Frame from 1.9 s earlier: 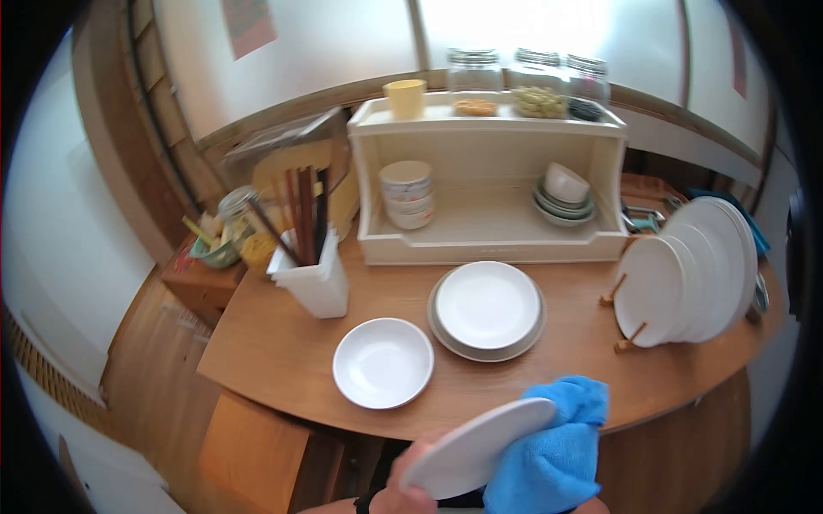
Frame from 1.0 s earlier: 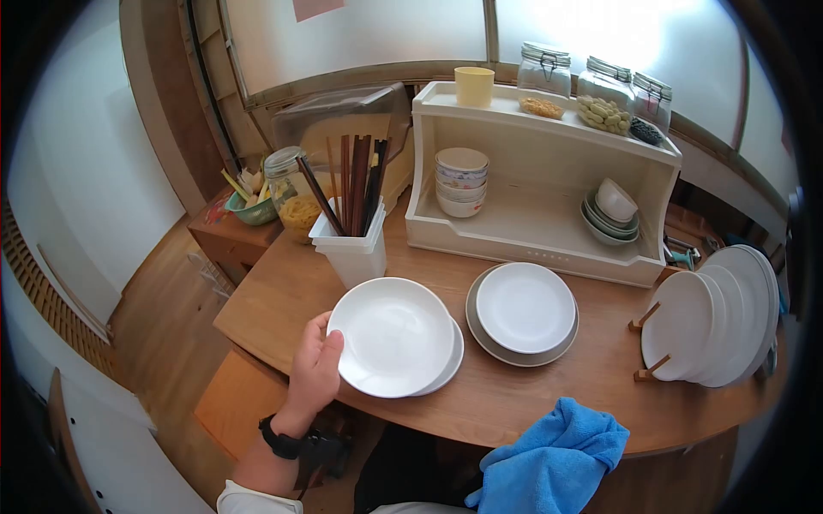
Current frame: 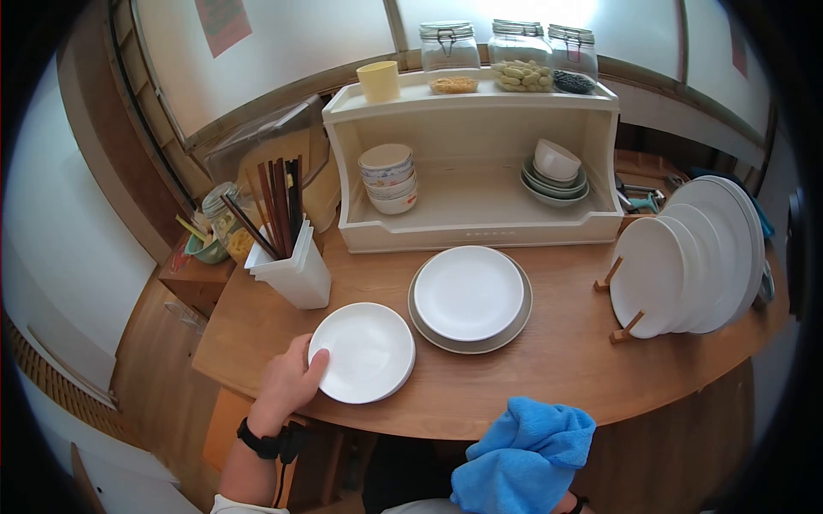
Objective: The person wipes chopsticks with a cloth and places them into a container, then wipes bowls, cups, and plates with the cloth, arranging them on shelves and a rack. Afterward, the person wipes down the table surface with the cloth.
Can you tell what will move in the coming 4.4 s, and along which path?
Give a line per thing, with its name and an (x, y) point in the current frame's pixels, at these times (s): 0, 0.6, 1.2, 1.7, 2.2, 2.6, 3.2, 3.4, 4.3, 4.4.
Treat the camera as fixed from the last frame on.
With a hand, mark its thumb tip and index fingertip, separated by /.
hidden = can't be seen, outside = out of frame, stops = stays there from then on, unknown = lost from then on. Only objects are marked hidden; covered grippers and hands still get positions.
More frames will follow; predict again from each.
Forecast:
blue cloth: (523, 459) (550, 463) (585, 450) (556, 440) (552, 444) (450, 442) (414, 422) (476, 385) (524, 474) (517, 473)
flat white plate: (469, 293) (470, 293) (435, 274) (452, 441) (443, 431) (394, 426) (387, 409) (384, 403) (485, 445) (496, 426)
left hand: (316, 349)/(308, 336) (441, 272)/(413, 268) (395, 241)/(385, 244) (428, 465)/(441, 424) (403, 478)/(426, 411) (391, 442)/(418, 404) (347, 419)/(388, 378) (322, 429)/(360, 380) (424, 468)/(447, 426) (431, 475)/(445, 429)
right hand: (483, 464)/(493, 454) (555, 421)/(565, 412) (554, 413)/(563, 395) (511, 436)/(521, 409) (522, 409)/(542, 413) (441, 433)/(451, 386) (419, 417)/(393, 349) (457, 410)/(440, 382) (507, 423)/(531, 445) (533, 425)/(555, 443)

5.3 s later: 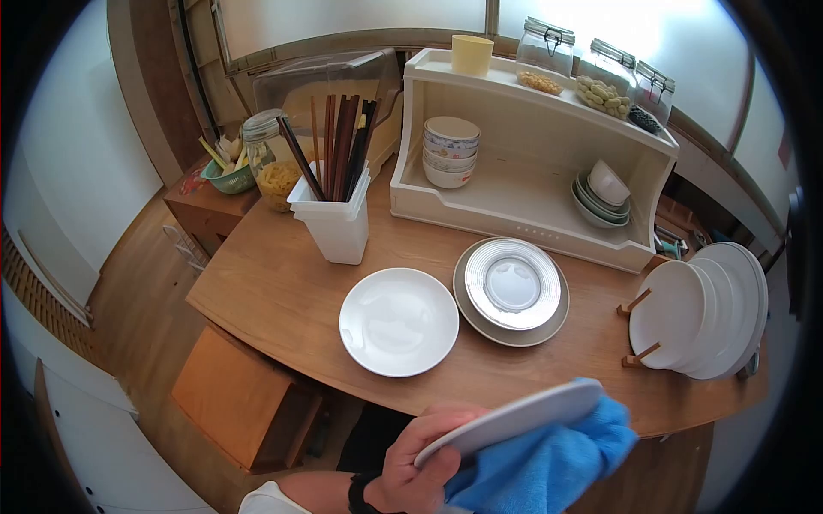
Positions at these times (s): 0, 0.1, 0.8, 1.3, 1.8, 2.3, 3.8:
blue cloth: (547, 463) (510, 465) (530, 458) (537, 462) (539, 464) (543, 457) (503, 443)
flat white plate: (512, 420) (500, 405) (377, 304) (392, 314) (398, 320) stops
striped-rim plate: (512, 284) (512, 284) (512, 284) (512, 284) (512, 284) (512, 284) (491, 370)
left hand: (447, 452)/(463, 409) (445, 447)/(450, 400) (332, 311)/(336, 284) (352, 318)/(354, 296) (339, 303)/(335, 282) (521, 254)/(498, 242) (444, 430)/(478, 398)
right hand: (558, 423)/(563, 418) (542, 424)/(552, 421) (513, 430)/(524, 420) (513, 451)/(528, 429) (517, 462)/(517, 439) (517, 465)/(532, 438) (487, 436)/(511, 401)

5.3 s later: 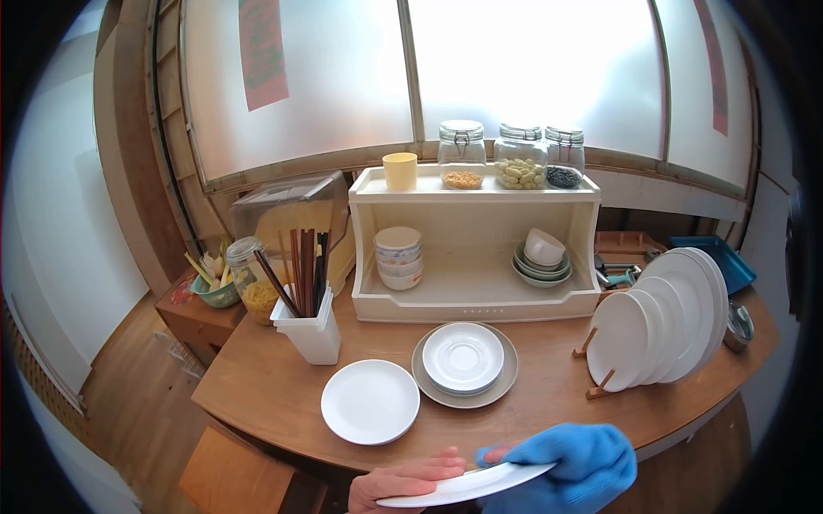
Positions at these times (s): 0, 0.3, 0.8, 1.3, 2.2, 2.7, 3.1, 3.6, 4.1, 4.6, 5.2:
blue cloth: (576, 470) (564, 467) (555, 470) (546, 476) (550, 474) (544, 471) (564, 482) (559, 474) (548, 458) (541, 474) (545, 477)
striped-rim plate: (469, 486) (508, 481) (501, 480) (499, 474) (512, 481) (497, 478) (500, 501) (499, 494) (507, 467) (491, 471) (328, 396)
left hand: (411, 504)/(433, 479) (451, 511)/(461, 485) (445, 513)/(450, 481) (453, 507)/(455, 471) (455, 511)/(458, 477) (441, 502)/(443, 484) outside/(474, 484) outside/(470, 499) outside/(461, 499) (449, 500)/(461, 485) (285, 386)/(295, 374)
right hand: (497, 465)/(522, 468) (503, 476)/(502, 469) (504, 486)/(496, 473) (382, 459)/(369, 444) (496, 479)/(480, 469) (441, 404)/(436, 397) (471, 474)/(466, 470) (506, 490)/(513, 495) (477, 484)/(485, 485) (464, 501)/(472, 500) (504, 477)/(522, 473)

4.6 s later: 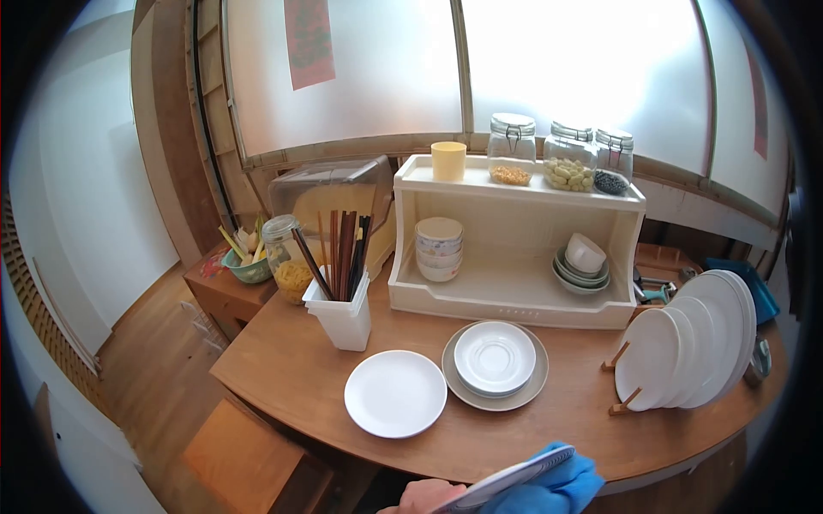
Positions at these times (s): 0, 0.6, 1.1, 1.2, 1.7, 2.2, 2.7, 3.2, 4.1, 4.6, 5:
blue cloth: (556, 487) (558, 491) (545, 498) (544, 499) (549, 488) (551, 480) (542, 478) (593, 465) (530, 451) (502, 480) (555, 455)
striped-rim plate: (508, 479) (353, 385) (385, 384) (387, 386) (395, 392) stops
white saucer: (495, 356) (495, 356) (495, 356) (495, 356) (495, 356) (495, 356) (495, 358) (501, 347) (483, 470) (503, 475) (490, 477)
left hand: (463, 505)/(477, 491) (310, 371)/(322, 359) (352, 366)/(360, 361) (356, 367)/(361, 361) (377, 349)/(359, 341) (486, 340)/(461, 331) (462, 337)/(458, 338) (470, 322)/(469, 314) (482, 481)/(504, 451) (438, 494)/(442, 464) (441, 486)/(448, 468)
right hand: (474, 507)/(483, 506) (518, 486)/(537, 484) (526, 486)/(545, 479) (526, 485)/(546, 478) (541, 455)/(560, 444) (564, 429)/(585, 410) (581, 417)/(603, 392) (580, 408)/(601, 375) (546, 428)/(553, 380) (449, 479)/(458, 433) (511, 494)/(513, 460)

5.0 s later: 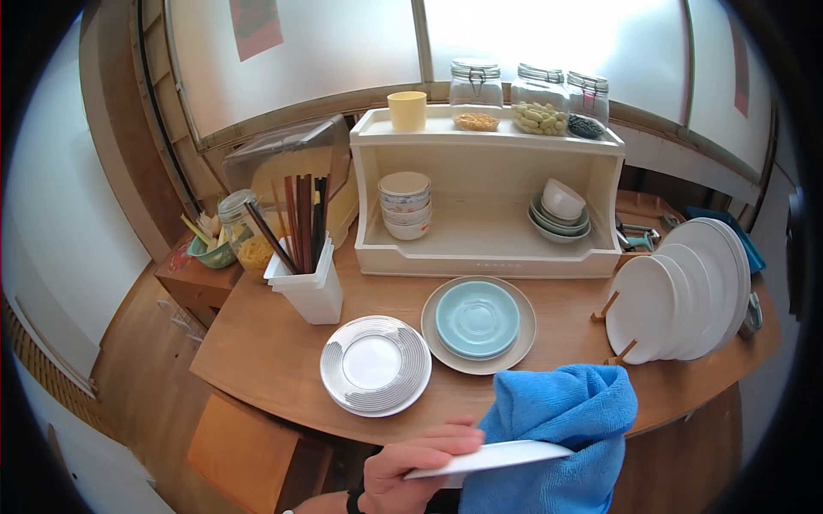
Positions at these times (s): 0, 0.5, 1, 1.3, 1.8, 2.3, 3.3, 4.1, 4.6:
blue cloth: (559, 430) (550, 438) (560, 444) (543, 445) (526, 462) (554, 449) (466, 457) (475, 438) (521, 465)
white saucer: (489, 459) (485, 437) (504, 436) (494, 437) (479, 430) (482, 450) (460, 419) (470, 449) (477, 469)
left hand: (436, 475)/(441, 457) (456, 453)/(470, 401) (460, 463)/(469, 424) (455, 463)/(468, 414) (436, 454)/(443, 415) (439, 482)/(455, 428) (438, 473)/(457, 431) (448, 489)/(459, 449) outside/(450, 471)
right hand: (516, 478)/(512, 439) (511, 458)/(510, 416) (491, 461)/(498, 413) (500, 443)/(526, 410) (493, 466)/(518, 432) (487, 452)/(511, 414) (452, 447)/(448, 406) (488, 451)/(489, 403) (511, 437)/(524, 389)

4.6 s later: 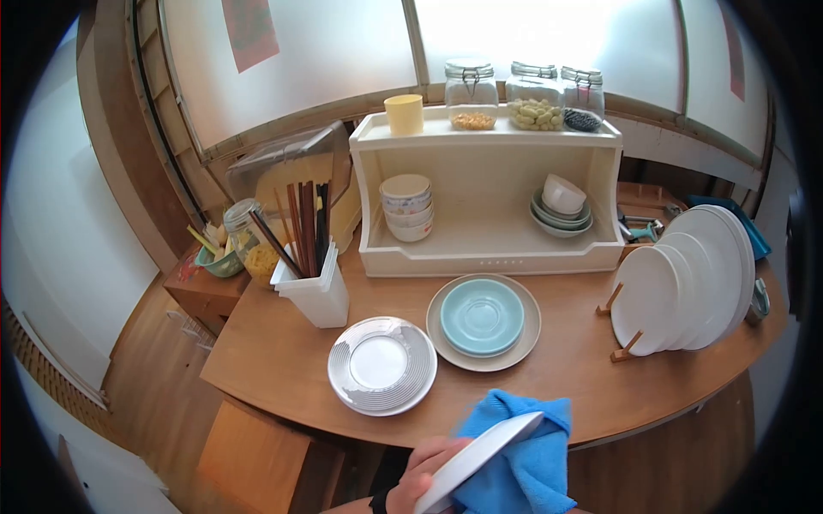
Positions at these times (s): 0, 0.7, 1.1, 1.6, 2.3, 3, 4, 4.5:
blue cloth: (525, 459) (553, 449) (529, 466) (535, 464) (545, 455) (560, 446) (585, 430) (586, 434)
white saucer: (480, 463) (368, 351) (372, 356) (379, 362) stops
light blue saucer: (482, 315) (482, 315) (482, 315) (482, 315) (486, 315) (478, 288) (499, 464) (504, 459)
left hand: outside/(455, 465) (319, 369)/(327, 361) (329, 363)/(338, 363) (332, 363)/(326, 343) (479, 303)/(459, 296) (459, 268)/(447, 260) (474, 468)/(489, 436) (473, 489)/(498, 451)
right hand: (514, 431)/(526, 383) (525, 484)/(529, 451) (508, 475)/(507, 445) (512, 469)/(516, 438) (534, 476)/(529, 453) (524, 470)/(524, 451) (540, 450)/(540, 438) (533, 436)/(537, 423)

